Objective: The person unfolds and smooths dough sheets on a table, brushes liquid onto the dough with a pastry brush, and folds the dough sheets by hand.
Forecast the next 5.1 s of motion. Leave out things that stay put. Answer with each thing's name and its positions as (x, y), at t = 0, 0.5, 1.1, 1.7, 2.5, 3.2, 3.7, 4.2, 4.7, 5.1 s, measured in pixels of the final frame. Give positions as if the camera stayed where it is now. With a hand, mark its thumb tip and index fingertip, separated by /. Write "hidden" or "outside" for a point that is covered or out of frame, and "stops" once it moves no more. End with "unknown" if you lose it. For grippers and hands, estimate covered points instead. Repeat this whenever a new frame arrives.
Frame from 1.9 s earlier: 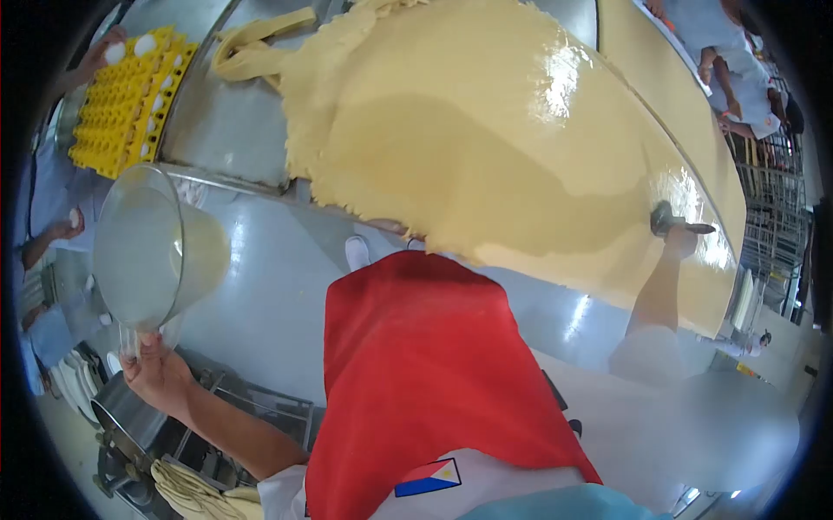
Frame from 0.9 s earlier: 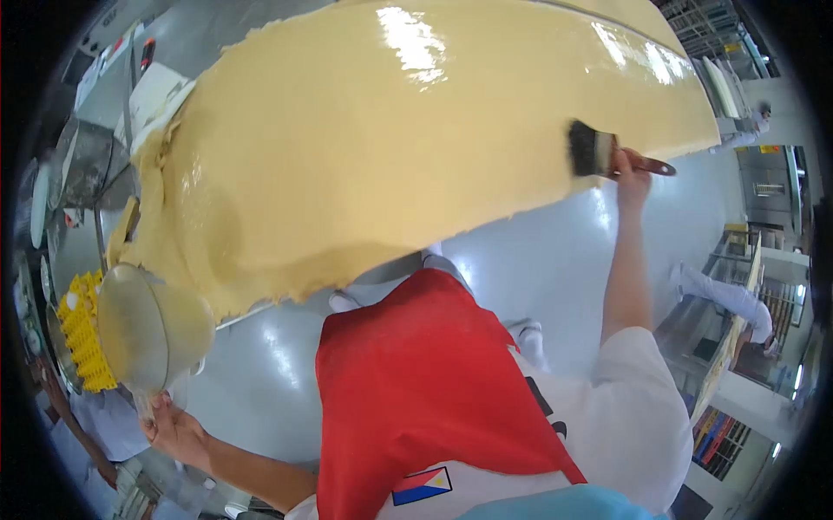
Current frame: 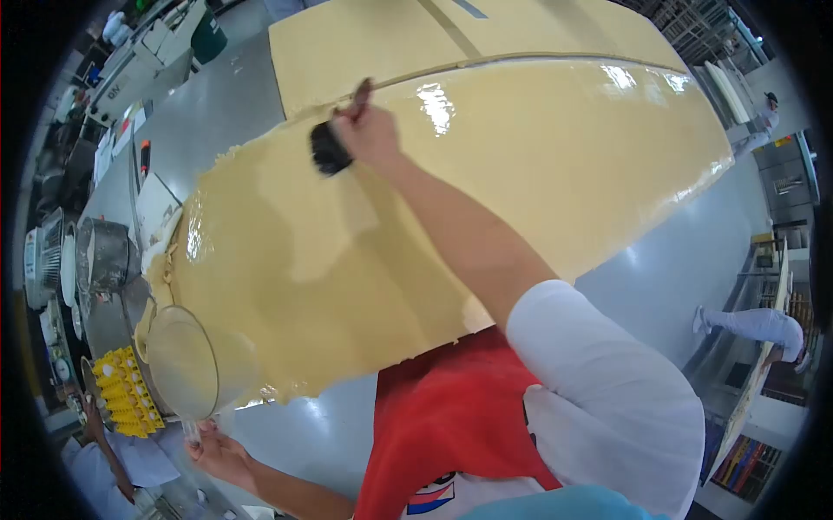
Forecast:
clear plastic pitcher: (198, 363) (282, 369) (368, 316) (535, 208) (605, 144) (680, 154) (705, 133) (703, 126) (704, 125) (715, 142)
red-handled pastry brush: (342, 130) (604, 83) (564, 175) (684, 191) (683, 172) (719, 122) (683, 89) (695, 81) (730, 138) (733, 155)
left hand: (198, 423)/(195, 425) (290, 457)/(292, 455) (372, 409)/(367, 411) (550, 283)/(542, 284) (628, 182)/(620, 174) (709, 176)/(705, 176) (735, 157)/(732, 157) (734, 148)/(733, 150) (730, 143)/(725, 138) (733, 162)/(730, 159)
right hand: (342, 118)/(354, 105) (611, 72)/(612, 84) (566, 193)/(555, 183) (692, 186)/(687, 186) (684, 173)/(682, 171) (719, 116)/(720, 121) (684, 90)/(681, 86) (698, 78)/(697, 80) (731, 135)/(732, 138) (733, 157)/(732, 156)

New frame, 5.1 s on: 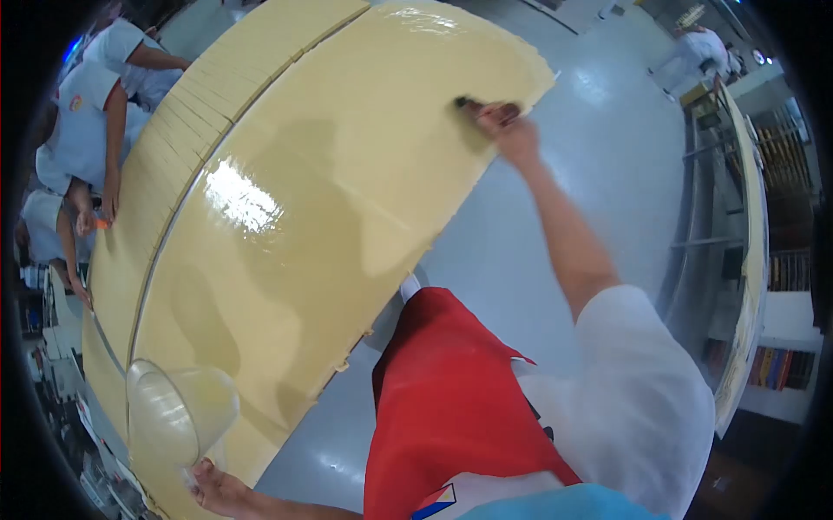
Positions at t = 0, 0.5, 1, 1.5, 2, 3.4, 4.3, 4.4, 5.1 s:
clear plastic pitcher: (181, 411) (544, 249) (687, 158) (677, 112) (683, 88) (714, 79) (717, 67) (717, 67) hidden
red-handled pastry brush: (484, 110) (581, 138) (677, 165) (671, 121) (680, 91) (713, 80) (715, 67) (715, 67) hidden
left hand: (189, 465)/(185, 462) (389, 309)/(369, 314) (671, 163)/(655, 159) (668, 111)/(660, 109) (679, 83)/(675, 82) (713, 70)/(711, 70) (701, 80)/(701, 79) (702, 84)/(702, 83) (710, 109)/(709, 110)
right hand: (482, 120)/(486, 115) (637, 151)/(628, 151) (714, 161)/(709, 162) (715, 146)/(715, 147) (676, 234)/(675, 235) (715, 144)/(713, 144) (712, 116)/(711, 116) (708, 114)/(708, 114) (721, 129)/(721, 134)

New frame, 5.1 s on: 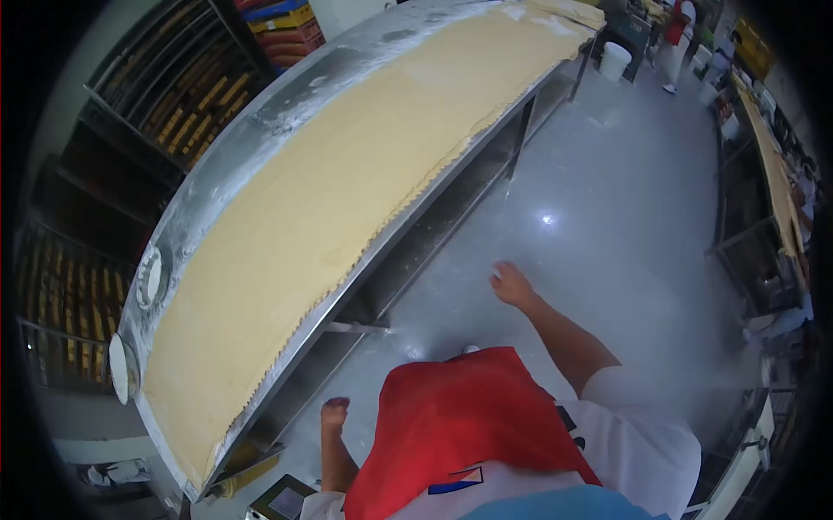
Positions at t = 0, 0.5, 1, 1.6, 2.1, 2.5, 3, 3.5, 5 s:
long floured dough sheet: (319, 201) (319, 201) (441, 90) (443, 94) (456, 90) (453, 94) (441, 101) (429, 107) (466, 71)
left hand: (345, 401)/(346, 401) (451, 244)/(448, 243) (500, 109)/(489, 103) (481, 97)/(478, 98) (488, 97)/(483, 90) (486, 106)/(485, 103) (486, 107)/(484, 104) (484, 104)/(481, 96) (547, 41)/(532, 33)
right hand: (494, 277)/(496, 265) (459, 135)/(454, 124) (651, 264)/(650, 267) (568, 86)/(558, 79) (491, 90)/(480, 87) (499, 99)/(493, 100) (496, 102)/(492, 100) (491, 98)/(487, 99) (659, 173)/(659, 178)

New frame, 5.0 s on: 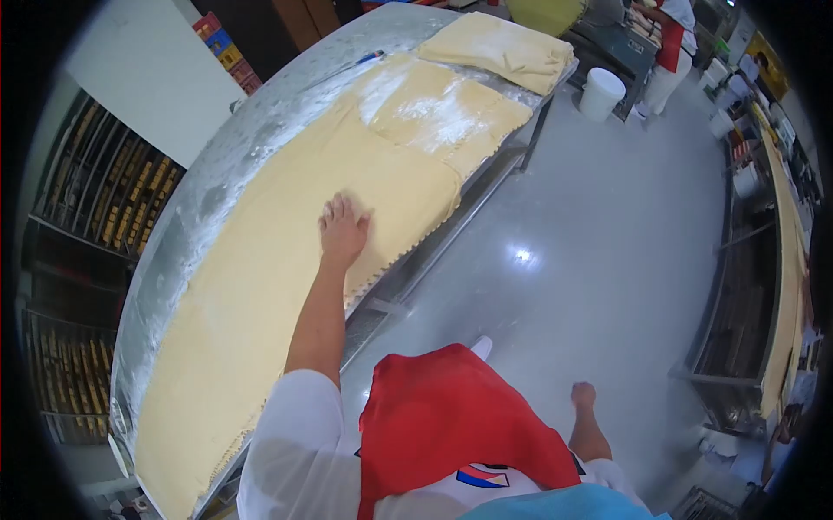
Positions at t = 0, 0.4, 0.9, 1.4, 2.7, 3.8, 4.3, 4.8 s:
long floured dough sheet: (280, 260) (280, 260) (318, 249) (324, 233) (312, 235) stops
folded stack of dough: (498, 49) (498, 49) (498, 49) (498, 49) (494, 60) (491, 62) (477, 67) (467, 75)
left hand: (367, 216)/(343, 198) (350, 156)/(333, 145) (313, 124)/(307, 123) (295, 119)/(291, 121) (489, 65)/(479, 54) (445, 72)/(435, 75) (441, 94)/(422, 91) (388, 113)/(382, 118)
right hand: (576, 384)/(575, 389) (584, 367)/(583, 369) (629, 266)/(624, 271) (599, 212)/(600, 213) (541, 32)/(550, 38) (487, 90)/(473, 83) (512, 85)/(507, 83) (492, 80)/(489, 80)

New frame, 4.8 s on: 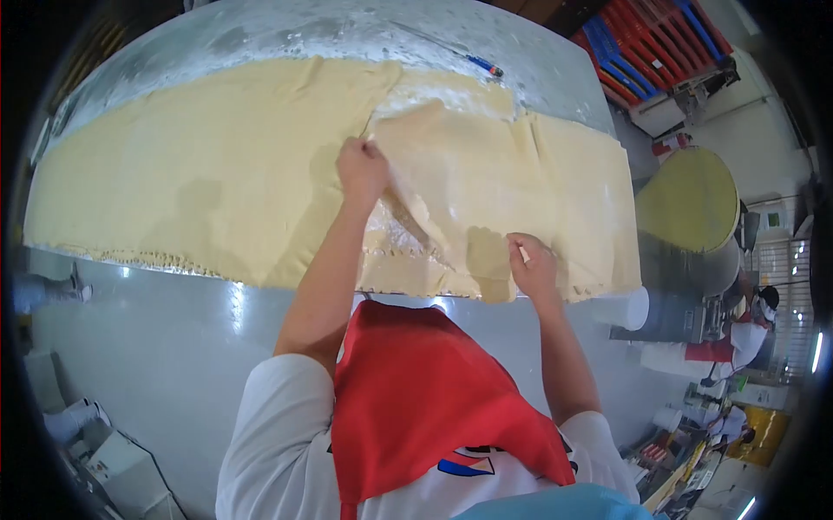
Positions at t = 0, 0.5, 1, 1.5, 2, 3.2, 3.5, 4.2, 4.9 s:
folded stack of dough: (521, 195) (507, 205) (503, 202) (506, 197) (493, 186) (477, 187) (491, 192) (532, 205) (569, 211)
left hand: (378, 148)/(371, 145) (391, 186)/(386, 161) (400, 221)/(375, 202) (398, 207)/(389, 197) (425, 224)/(399, 209) (406, 247)/(391, 238) (413, 243)/(397, 227) (506, 219)/(495, 186) (518, 214)/(512, 188)
right hand: (514, 245)/(513, 239) (515, 128)/(514, 114) (497, 125)/(500, 116) (471, 95)/(477, 92) (426, 97)/(427, 87) (380, 84)/(388, 80) (403, 96)/(404, 90) (525, 129)/(520, 114) (644, 241)/(646, 235)

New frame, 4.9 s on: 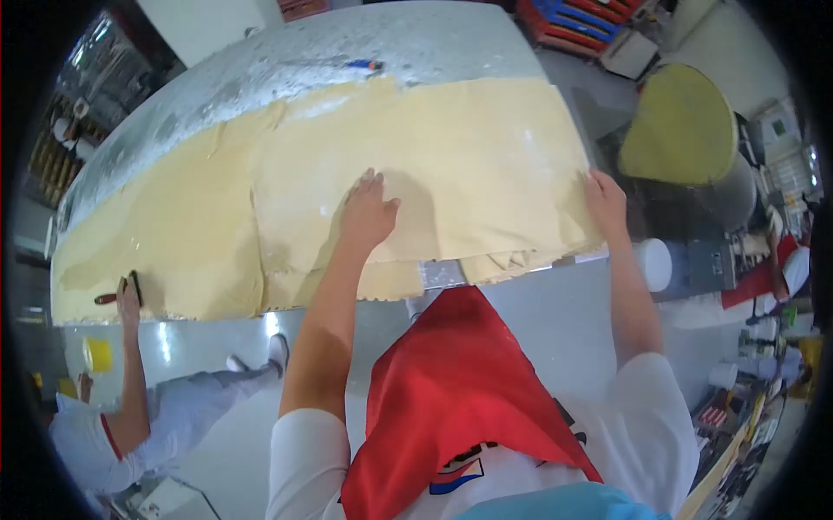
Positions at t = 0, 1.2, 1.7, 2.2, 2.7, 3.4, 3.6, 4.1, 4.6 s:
folded stack of dough: (475, 175) (505, 169) (522, 164) (527, 177) (525, 170) stops
left hand: (393, 201)/(380, 176) (529, 242)/(519, 247) (521, 245)/(513, 251) (524, 238)/(516, 242) (523, 278)/(514, 288) (493, 461)/(486, 467) (500, 473)/(492, 478) (554, 470)/(551, 475) (479, 500)/(472, 506)
right hand: (589, 181)/(593, 172) (526, 82)/(528, 80) (565, 97)/(551, 81) (548, 87)/(543, 79) (595, 138)/(591, 127) (617, 283)/(615, 271) (593, 276)/(587, 263) (579, 284)/(574, 277) (541, 320)/(537, 317)

